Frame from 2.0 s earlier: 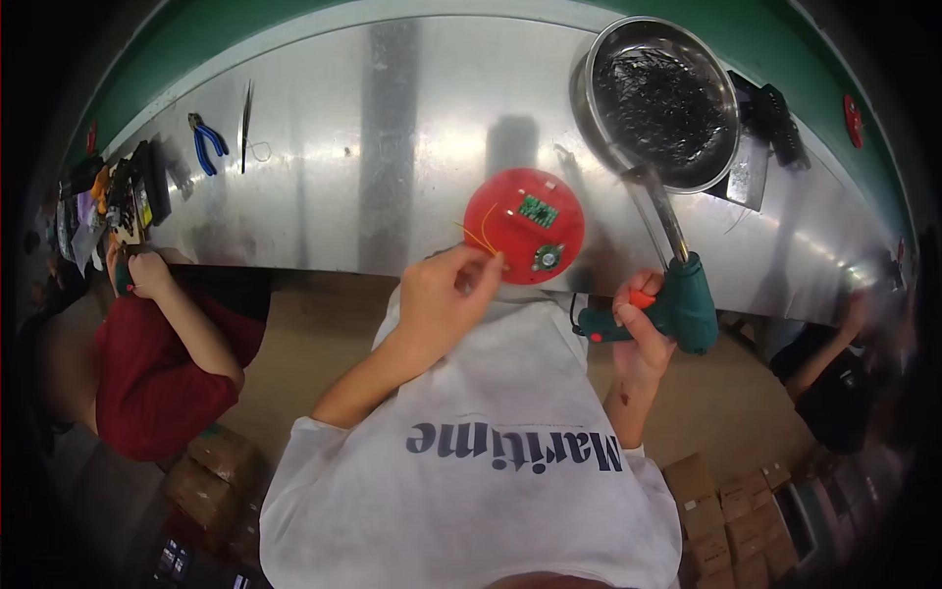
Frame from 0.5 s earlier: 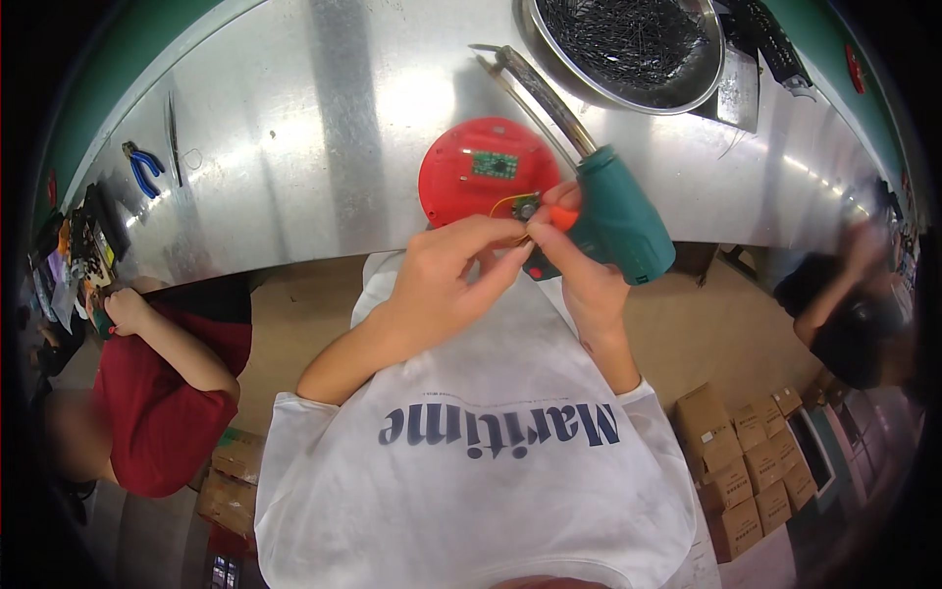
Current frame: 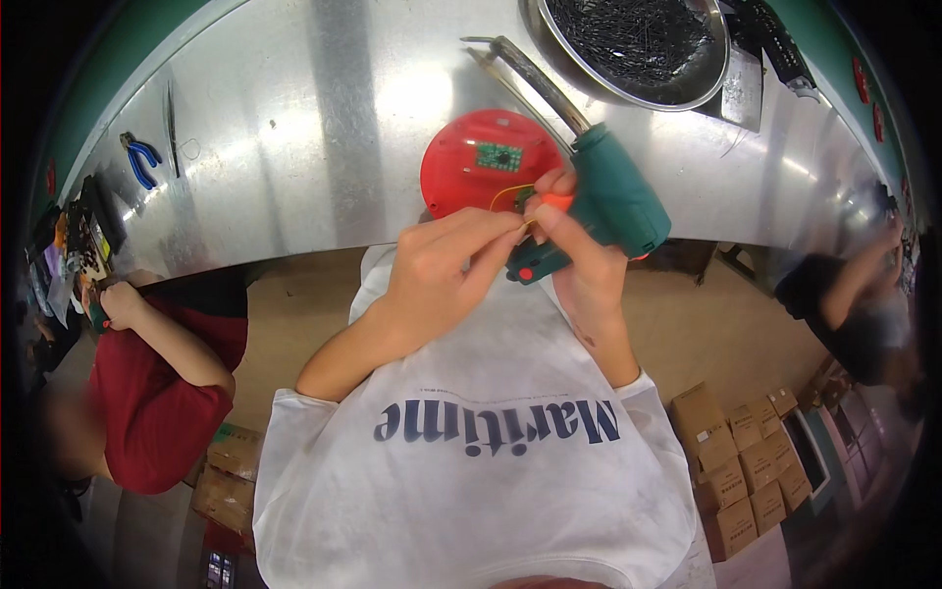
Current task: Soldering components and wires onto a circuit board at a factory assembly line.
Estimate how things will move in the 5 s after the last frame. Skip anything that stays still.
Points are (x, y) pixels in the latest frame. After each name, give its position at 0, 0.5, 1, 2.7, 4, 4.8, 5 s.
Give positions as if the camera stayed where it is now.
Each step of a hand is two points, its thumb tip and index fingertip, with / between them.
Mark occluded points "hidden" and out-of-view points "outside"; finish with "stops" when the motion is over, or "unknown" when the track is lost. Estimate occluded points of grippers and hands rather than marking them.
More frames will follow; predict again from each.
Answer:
teal soldering gun: (609, 187) (600, 183) (629, 199) (638, 283) (647, 276) (659, 261) (653, 262)
left hand: (510, 236)/(515, 222) (508, 241)/(511, 228) (483, 212)/(490, 196) (492, 184)/(490, 182) stops
right hand: (540, 216)/(558, 184) (533, 218)/(550, 180) (572, 217)/(577, 190) (593, 286)/(602, 269) (603, 286)/(606, 267) (629, 278)/(620, 238) (620, 279)/(609, 249)

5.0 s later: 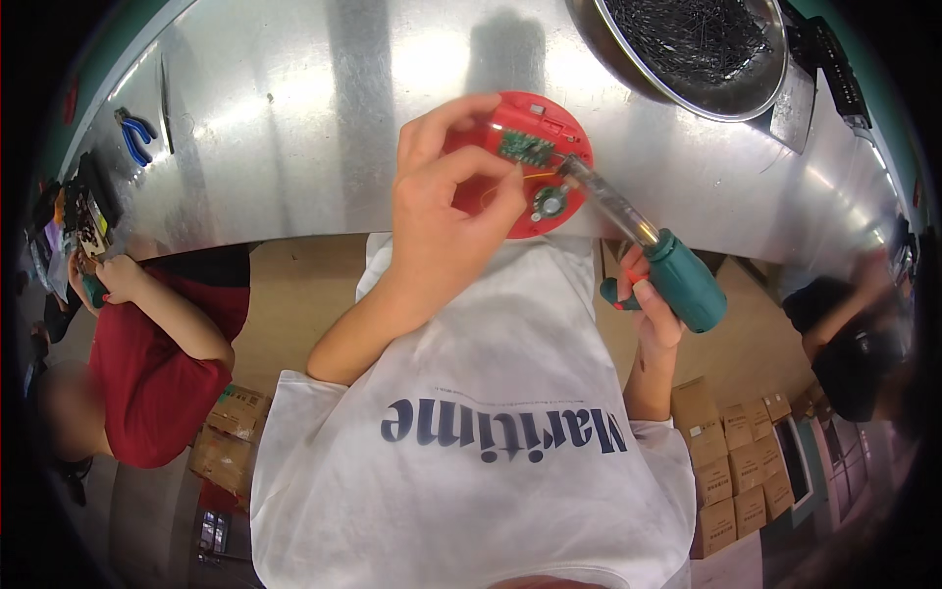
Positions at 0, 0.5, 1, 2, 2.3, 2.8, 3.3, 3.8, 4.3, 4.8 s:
teal soldering gun: (679, 275) (709, 280) (795, 297) (740, 262) (742, 261) (742, 267) (695, 189) (717, 200) (719, 233) (713, 248)
red disc with circuit board: (521, 163) (544, 164) (552, 181) hidden hidden hidden hidden hidden hidden hidden
left hand: (513, 180)/(509, 177) (505, 181)/(506, 173) (494, 174)/(522, 105) (657, 28)/(679, 30) (671, 31)/(676, 26) (681, 83)/(660, 69) (557, 228)/(554, 215) unknown
right hand: (643, 288)/(635, 253) (679, 292)/(677, 251) (778, 266)/(771, 250) (725, 261)/(710, 240) (726, 260)/(710, 238) (713, 254)/(708, 234) (603, 204)/(641, 160) (640, 200)/(684, 161) (647, 222)/(685, 195) (625, 246)/(666, 213)

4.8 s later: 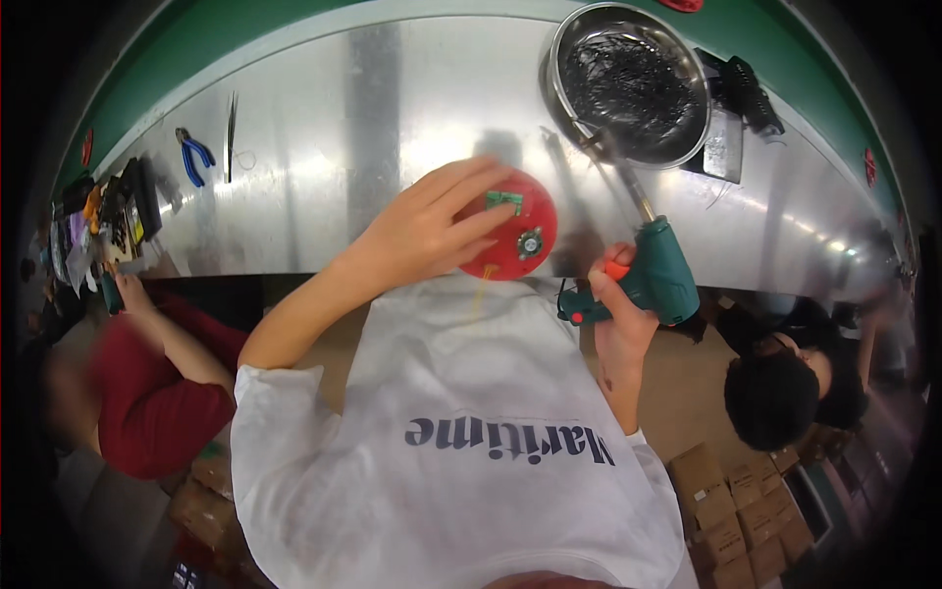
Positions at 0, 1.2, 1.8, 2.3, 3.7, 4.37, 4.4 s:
teal soldering gun: (662, 269) (633, 249) (603, 241) (602, 240) (642, 280) (638, 312) (638, 313)
left hand: (478, 240)/(507, 212) (460, 290)/(464, 283) (504, 279)/(517, 261) (522, 284)/(526, 270) (502, 239)/(502, 232) stops
right hand: (593, 280)/(622, 250) (566, 272)/(588, 241) (539, 259)/(559, 231) (538, 268)/(558, 238) (604, 285)/(602, 272) (597, 324)/(602, 309) (596, 324)/(602, 308)

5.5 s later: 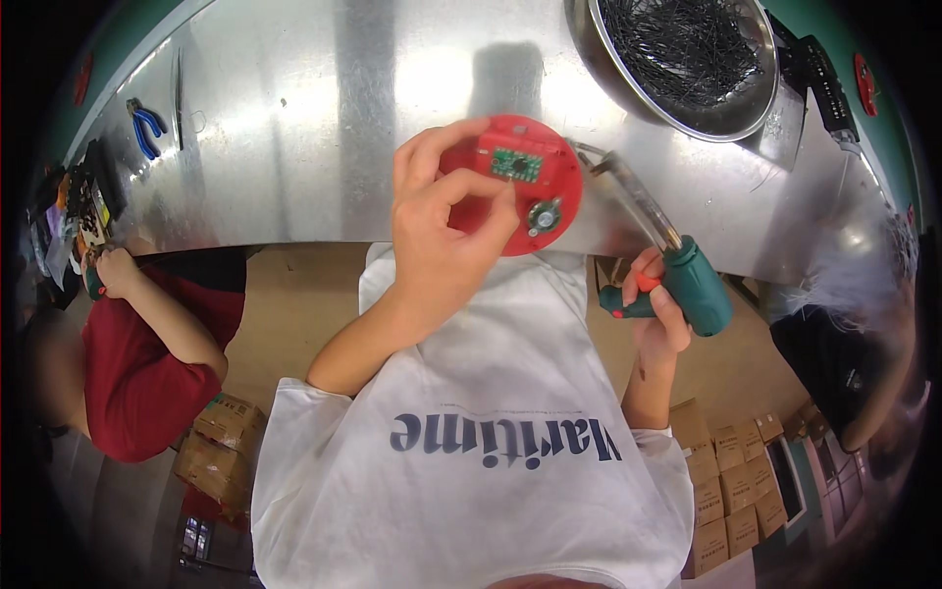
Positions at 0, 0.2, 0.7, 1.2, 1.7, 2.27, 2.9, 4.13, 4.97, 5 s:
teal soldering gun: (693, 283) (692, 272) (700, 274) (708, 273) (733, 286) (743, 285) (714, 229) (682, 254) (607, 215) (613, 216)
red disc with circuit board: (512, 184) (515, 184) (538, 174) hidden hidden hidden hidden hidden hidden hidden
red disc with circuit board: hidden hidden hidden hidden hidden hidden hidden (492, 185) (510, 174) (515, 170)
left hand: (504, 194)/(501, 190) (503, 195)/(500, 191) (540, 197)/(518, 136) outside (686, 35)/(698, 31) (595, 289)/(623, 276) (316, 22)/(314, 7) (468, 193)/(505, 162) (477, 225)/(481, 216) (488, 228)/(494, 217)
right hand: (656, 296)/(650, 261) (657, 285)/(649, 251) (668, 280)/(661, 251) (690, 275)/(671, 254) (721, 281)/(708, 262) (707, 268)/(715, 246) (636, 225)/(680, 188) (599, 264)/(639, 227) (523, 242)/(554, 184) (532, 243)/(565, 182)

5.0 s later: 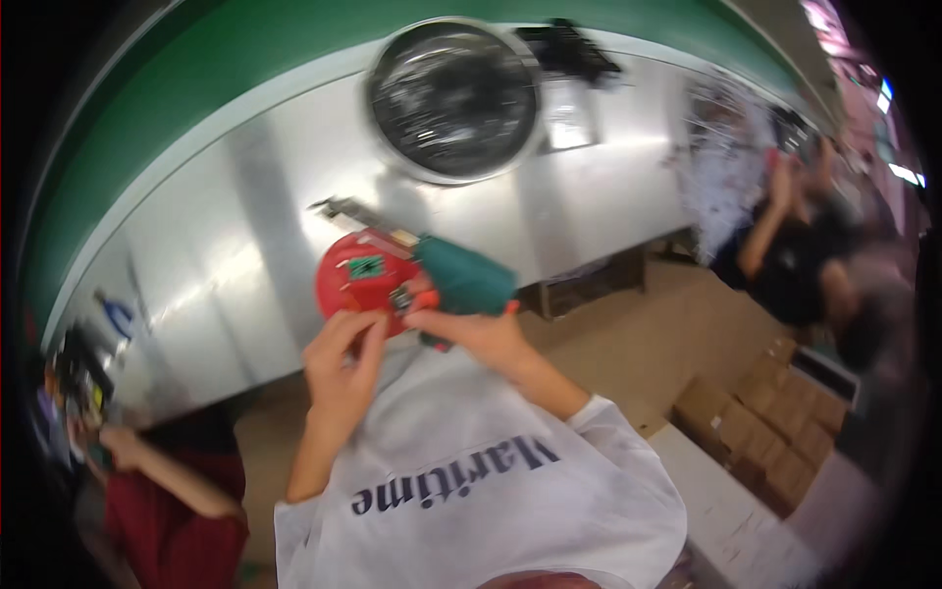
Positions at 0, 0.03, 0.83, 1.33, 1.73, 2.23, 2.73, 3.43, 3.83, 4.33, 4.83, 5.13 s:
teal soldering gun: (459, 274) (463, 273) (461, 276) (457, 265) (459, 265) (533, 298) (536, 313) (536, 312) (539, 308) (555, 272) (581, 270) (679, 277)
red disc with circuit board: (369, 283) (369, 279) (350, 292) (353, 292) (353, 291) (364, 289) (367, 288) (371, 287) (372, 286) (373, 283) (365, 292) (363, 291)
left hand: (373, 328)/(373, 321) (381, 327)/(381, 317) (406, 341)/(402, 326) (405, 340)/(401, 328) (397, 337)/(396, 323) (375, 298)/(373, 292) (373, 294)/(371, 290) (372, 292)/(370, 289) (371, 294)/(369, 290) (369, 291)/(367, 289) (351, 294)/(349, 300) (353, 289)/(351, 297)
right hand: (407, 325)/(411, 273) (414, 323)/(418, 267) (411, 321)/(417, 289) (415, 311)/(418, 282) (413, 313)/(418, 283) (492, 325)/(487, 309) (499, 339)/(502, 323) (499, 332)/(499, 316) (504, 329)/(501, 310) (528, 296)/(515, 279) (547, 282)/(544, 274) (655, 264)/(655, 246)

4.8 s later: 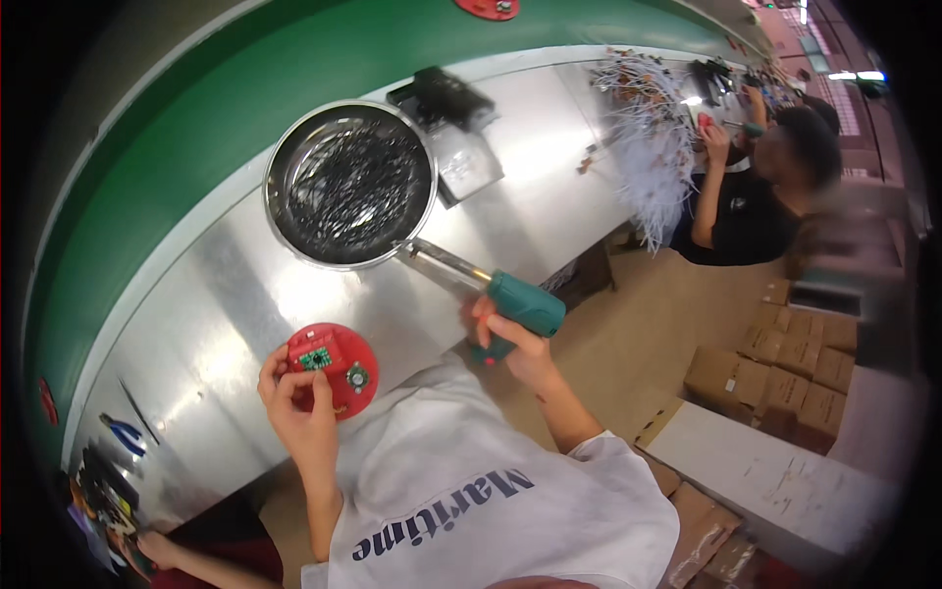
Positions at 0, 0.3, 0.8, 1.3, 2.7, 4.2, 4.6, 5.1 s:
teal soldering gun: (521, 303) (621, 283) (557, 264) (535, 272) (536, 283) (427, 305) (437, 302) (435, 301)
red disc with circuit board: (330, 371) (328, 369) (332, 364) (110, 173) (110, 173) hidden hidden hidden
red disc with circuit board: (49, 401) (49, 401) (49, 401) (49, 401) (320, 331) (324, 330) (325, 329) (318, 333)
left hand: (317, 376)/(317, 381) (318, 371)/(317, 379) (345, 362)/(305, 342) (89, 266)/(81, 277) (340, 386)/(339, 370) (380, 398)/(376, 392) (334, 362)/(332, 369) (332, 366)/(325, 366)
right hand: (491, 324)/(486, 316) (592, 277)/(589, 259) (533, 272)/(515, 265) (520, 275)/(504, 279) (524, 294)/(505, 291) (389, 359)/(388, 323) (400, 357)/(400, 316) (399, 355)/(400, 316)

